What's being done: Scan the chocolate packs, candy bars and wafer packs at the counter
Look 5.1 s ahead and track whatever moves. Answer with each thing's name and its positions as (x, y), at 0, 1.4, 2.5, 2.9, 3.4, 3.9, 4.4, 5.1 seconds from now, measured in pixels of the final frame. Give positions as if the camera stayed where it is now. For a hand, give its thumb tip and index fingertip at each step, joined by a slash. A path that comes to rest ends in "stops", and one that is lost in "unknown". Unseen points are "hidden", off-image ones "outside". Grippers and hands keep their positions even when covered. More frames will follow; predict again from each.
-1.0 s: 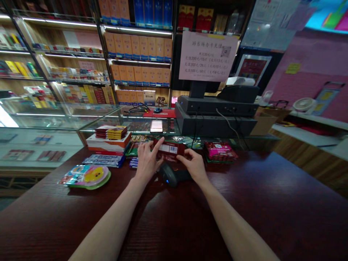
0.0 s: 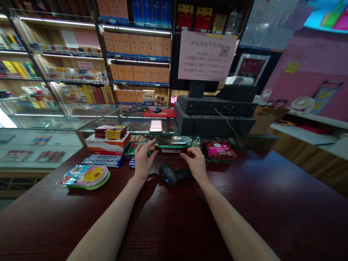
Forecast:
red and green chocolate pack: (171, 149) (172, 148) (192, 143) (214, 144) (223, 146) stops
left hand: (156, 150)/(156, 141) (155, 151)/(161, 148) (177, 153)/(183, 142) (201, 153)/(205, 143) (211, 155)/(213, 146) (211, 155)/(211, 147) (213, 155)/(211, 146) (204, 152)/(203, 145)
right hand: (182, 152)/(185, 153) (183, 161)/(183, 145) (203, 155)/(202, 140) (224, 155)/(224, 141) (234, 156)/(228, 141) (234, 154)/(226, 142) (233, 153)/(227, 143) (235, 149)/(230, 143)

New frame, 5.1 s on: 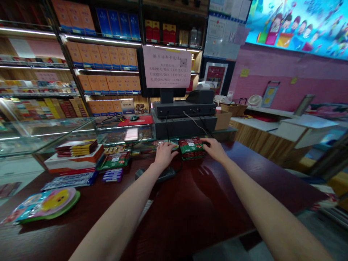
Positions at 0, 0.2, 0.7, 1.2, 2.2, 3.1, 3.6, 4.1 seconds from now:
red and green chocolate pack: (115, 159) (115, 159) (115, 159) (115, 159) (115, 159) (115, 161) (121, 162) (122, 161)
left hand: (177, 152)/(177, 146) (170, 151)/(171, 147) (152, 153)/(152, 153) (133, 156)/(134, 156) (116, 166)/(111, 156) (116, 168)/(110, 159) (120, 169)/(118, 162) (119, 168)/(116, 161)
right hand: (204, 145)/(199, 140) (198, 145)/(193, 141) (179, 149)/(173, 146) (160, 155)/(154, 151) (132, 165)/(127, 159) (126, 165)/(124, 162) (136, 166)/(131, 160) (133, 165)/(130, 161)

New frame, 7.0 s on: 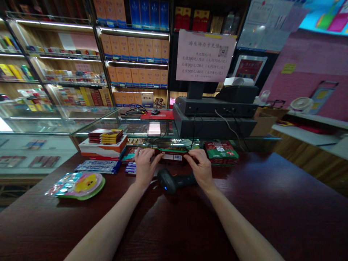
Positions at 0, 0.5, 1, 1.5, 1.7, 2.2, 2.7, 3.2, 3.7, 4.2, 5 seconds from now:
red and green chocolate pack: (172, 154) (173, 159) (179, 156) (176, 159) (174, 159) (171, 158) (163, 154) (155, 153) stops
black handheld barcode scanner: (173, 182) (173, 182) (173, 182) (173, 182) (173, 182) (173, 182) (173, 182) (173, 182) (172, 180) (177, 168) (177, 170)
left hand: (161, 154)/(158, 157) (161, 153)/(158, 147) (171, 166)/(169, 143) (166, 167)/(166, 143) (165, 166)/(163, 140) (159, 162)/(162, 141) (156, 161)/(154, 141) (150, 161)/(147, 142) (148, 160)/(145, 142) stops
right hand: (186, 156)/(186, 156) (187, 152)/(188, 157) (194, 148)/(195, 152) (189, 151)/(190, 155) (187, 153)/(188, 156) (185, 154)/(185, 155) (185, 156)/(185, 147) (184, 195)/(176, 170) (179, 187)/(173, 172) (182, 178)/(179, 165) (182, 180)/(178, 167)

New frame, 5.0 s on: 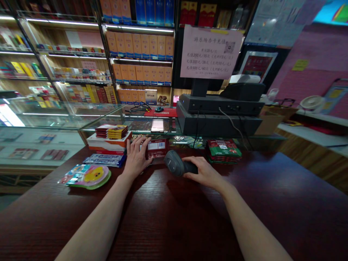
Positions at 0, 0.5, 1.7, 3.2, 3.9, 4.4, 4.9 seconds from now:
red and green chocolate pack: (157, 149) (156, 148) (158, 149) (174, 154) (176, 154) (173, 151) (173, 151)
black handheld barcode scanner: (179, 165) (177, 171) (176, 177) stops
left hand: (150, 155)/(150, 138) (150, 155)/(150, 138) (152, 155)/(152, 138) (165, 159)/(168, 141) (161, 152)/(162, 139) (157, 151)/(159, 150) (156, 151)/(158, 150)
right hand: (184, 175)/(180, 162) (182, 181)/(178, 163) (181, 188)/(176, 168) (186, 153)/(189, 156) (188, 152)/(190, 154) (187, 155)/(187, 156) (190, 158)/(186, 157)

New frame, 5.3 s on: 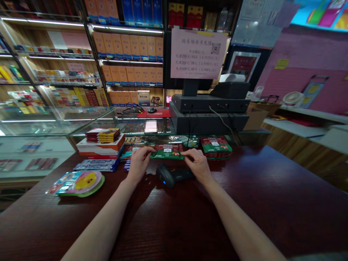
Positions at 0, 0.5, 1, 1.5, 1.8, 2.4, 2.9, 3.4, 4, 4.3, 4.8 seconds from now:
red and green chocolate pack: (167, 151) (169, 149) (170, 146) (172, 144) (178, 142) (202, 139) (210, 141) (217, 144) (213, 143) stops
left hand: (150, 153)/(154, 152) (152, 153)/(158, 149) (158, 158)/(159, 146) (159, 155)/(160, 143) (165, 152)/(167, 141) (192, 150)/(196, 138) (205, 149)/(207, 139) (213, 151)/(212, 143) (208, 151)/(208, 143) stops
right hand: (185, 157)/(180, 156) (186, 155)/(181, 154) (182, 157)/(183, 150) (184, 155)/(185, 150) (191, 153)/(191, 148) (216, 151)/(216, 146) (228, 148)/(225, 143) (227, 151)/(226, 144) (229, 150)/(227, 143) stops

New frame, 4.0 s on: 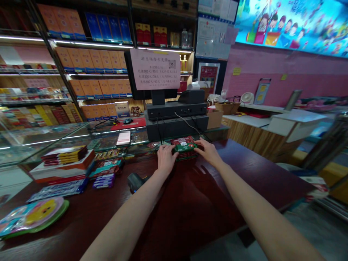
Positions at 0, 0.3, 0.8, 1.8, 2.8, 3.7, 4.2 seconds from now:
left hand: (177, 153)/(176, 146) (178, 153)/(176, 146) (178, 154)/(176, 143) (140, 155)/(143, 150) (102, 169)/(105, 163) (92, 174)/(99, 165) (91, 173)/(99, 165)
right hand: (195, 148)/(193, 143) (195, 147)/(193, 142) (195, 147)/(194, 141) (168, 151)/(164, 147) (130, 166)/(126, 163) (120, 169)/(113, 168) (116, 171)/(109, 172)

